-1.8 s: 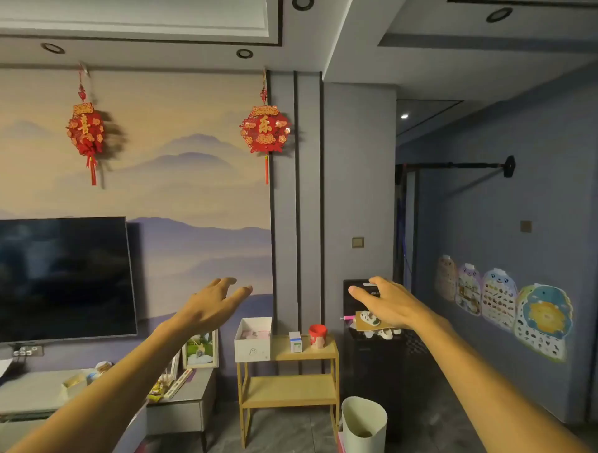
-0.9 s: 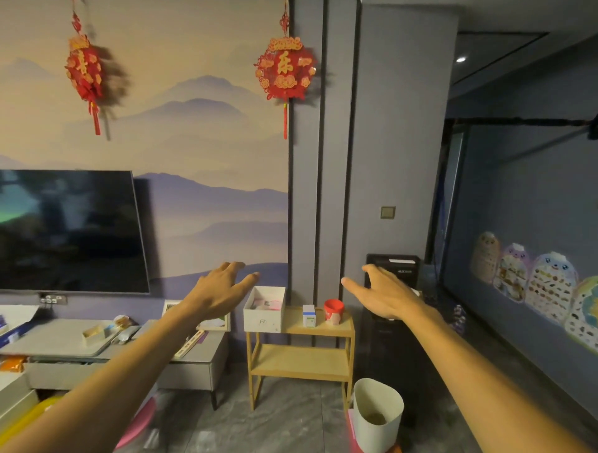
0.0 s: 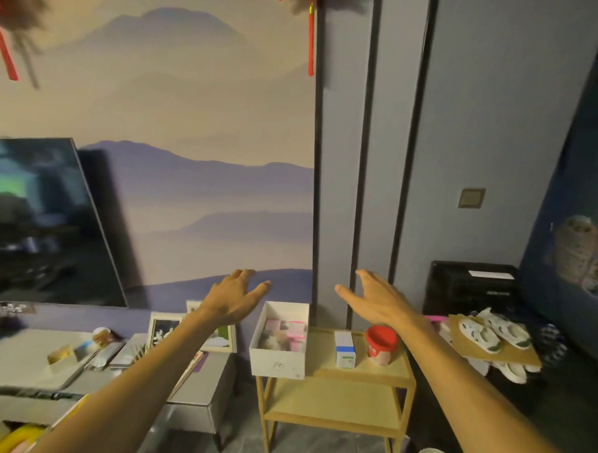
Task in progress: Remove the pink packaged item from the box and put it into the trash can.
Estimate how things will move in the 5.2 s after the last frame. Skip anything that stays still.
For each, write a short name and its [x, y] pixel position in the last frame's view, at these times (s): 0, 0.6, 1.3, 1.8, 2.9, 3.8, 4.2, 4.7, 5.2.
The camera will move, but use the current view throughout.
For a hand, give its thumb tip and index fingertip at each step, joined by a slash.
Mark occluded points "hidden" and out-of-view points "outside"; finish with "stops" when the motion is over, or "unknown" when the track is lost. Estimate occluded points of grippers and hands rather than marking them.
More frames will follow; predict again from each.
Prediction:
pink snack packet: [273, 326] [273, 326] [276, 329] [278, 331] [282, 272] [446, 405] outside outside outside
pink snack packet: [295, 329] [295, 329] [295, 329] [292, 335] [308, 275] [485, 452] outside outside outside
left hand: [271, 279]/[255, 268] [274, 270]/[265, 268] [280, 335]/[281, 318] [277, 329]/[278, 321] [283, 268]/[281, 266] [449, 397]/[442, 390] outside outside/[444, 449] [463, 335]/[465, 314]
right hand: [335, 284]/[357, 265] [299, 273]/[313, 271] [285, 338]/[291, 322] [291, 343]/[295, 325] [296, 275]/[311, 262] [457, 422]/[495, 427] outside outside [493, 356]/[549, 367]

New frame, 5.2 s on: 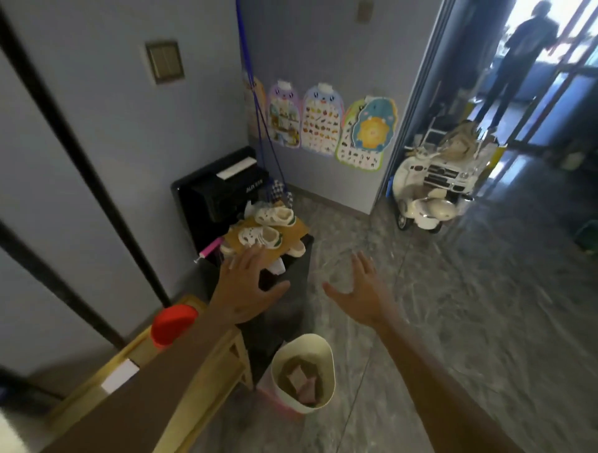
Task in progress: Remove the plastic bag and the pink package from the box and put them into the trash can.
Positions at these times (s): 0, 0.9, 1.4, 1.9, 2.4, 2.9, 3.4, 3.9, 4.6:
clear plastic bag of snacks: outside outside outside outside outside outside outside [3, 354] [307, 321]
pink snack packet: outside outside outside outside outside outside outside [147, 324] [345, 326]
left hand: [287, 279]/[264, 243] outside outside outside outside outside outside [37, 314]/[38, 303] [302, 309]/[298, 304]
right hand: [322, 278]/[355, 247] outside outside outside outside outside outside [161, 306]/[187, 288] [338, 323]/[346, 327]

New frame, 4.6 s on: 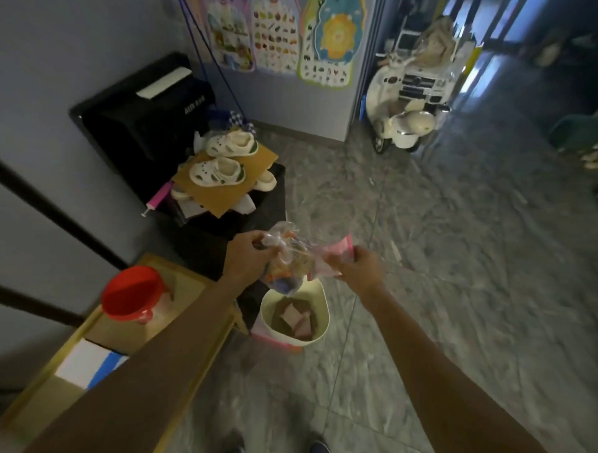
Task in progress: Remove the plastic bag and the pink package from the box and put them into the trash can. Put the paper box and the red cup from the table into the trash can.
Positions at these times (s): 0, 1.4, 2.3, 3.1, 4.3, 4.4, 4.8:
clear plastic bag of snacks: [287, 259] [278, 316] stops
pink snack packet: [334, 257] [300, 323] stops
white and blue paper box: [92, 366] [92, 366] [92, 366] [92, 366] outside outside [229, 210]
red lidded cup: [136, 295] [136, 295] [136, 295] [123, 300] [59, 198] [81, 178] [294, 178]
left hand: [281, 247]/[275, 243] [283, 200]/[259, 166] outside [96, 335]/[41, 349] outside [3, 276]/outside [257, 227]/[195, 163]
right hand: [325, 256]/[335, 258] [325, 204]/[368, 170] outside/[24, 131] [111, 330]/[106, 277] [32, 239]/[37, 130] [54, 216]/[67, 105] [269, 202]/[298, 131]

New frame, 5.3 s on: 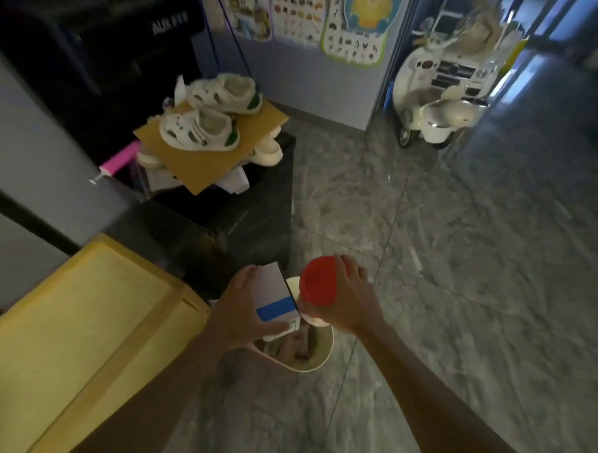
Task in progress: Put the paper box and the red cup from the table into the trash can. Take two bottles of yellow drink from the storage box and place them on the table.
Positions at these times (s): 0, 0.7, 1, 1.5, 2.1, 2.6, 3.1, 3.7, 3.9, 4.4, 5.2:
white and blue paper box: [275, 302] [269, 329] [269, 329] [269, 329] hidden hidden hidden hidden hidden hidden hidden
red lidded cup: [320, 287] [299, 335] [299, 335] [299, 335] hidden hidden hidden hidden hidden hidden hidden
left hand: [299, 322]/[264, 262] [285, 336]/[267, 289] [284, 284]/[263, 234] unknown
right hand: [294, 306]/[332, 255] [288, 326]/[319, 286] [310, 277]/[353, 230] unknown

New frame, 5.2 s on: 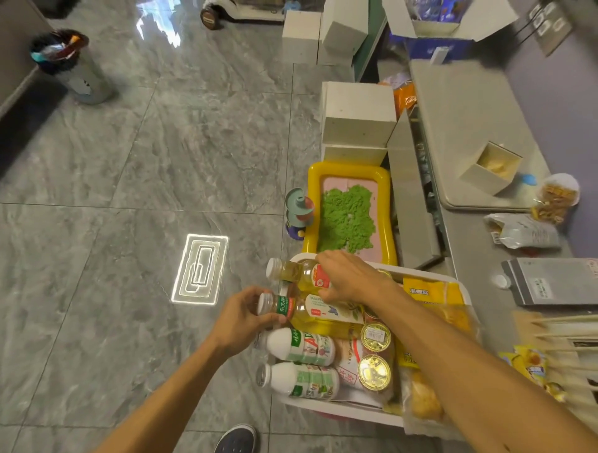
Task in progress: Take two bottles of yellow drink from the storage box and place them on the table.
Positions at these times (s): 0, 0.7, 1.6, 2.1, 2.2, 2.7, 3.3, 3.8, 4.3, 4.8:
yellow drink bottle: [316, 311] [333, 253] hidden hidden hidden hidden hidden hidden hidden hidden
yellow drink bottle: [308, 276] [431, 212] hidden hidden hidden hidden hidden hidden hidden hidden
left hand: [281, 319]/[273, 301] [329, 233]/[304, 187] unknown
right hand: [321, 289]/[323, 268] [415, 245]/[437, 215] unknown

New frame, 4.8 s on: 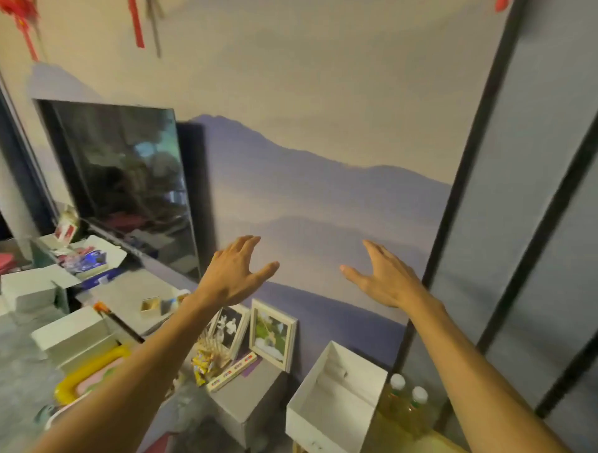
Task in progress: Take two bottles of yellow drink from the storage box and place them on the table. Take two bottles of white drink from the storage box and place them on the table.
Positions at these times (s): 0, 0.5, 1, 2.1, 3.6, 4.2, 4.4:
white drink bottle: hidden outside outside [73, 447] [190, 265] [410, 359] [432, 372]
white drink bottle: hidden [66, 441] [66, 441] [64, 439] [231, 269] [456, 381] [476, 396]
left hand: [277, 260]/[260, 234] [24, 297]/outside [11, 358]/outside [85, 451]/outside [206, 268]/[205, 241] [420, 362]/[415, 325] [440, 377]/[434, 343]
right hand: [343, 265]/[367, 236] [133, 277]/[165, 248] [61, 340]/[85, 316] [69, 451]/[71, 437] [216, 278]/[244, 261] [433, 385]/[466, 373] [452, 398]/[482, 387]

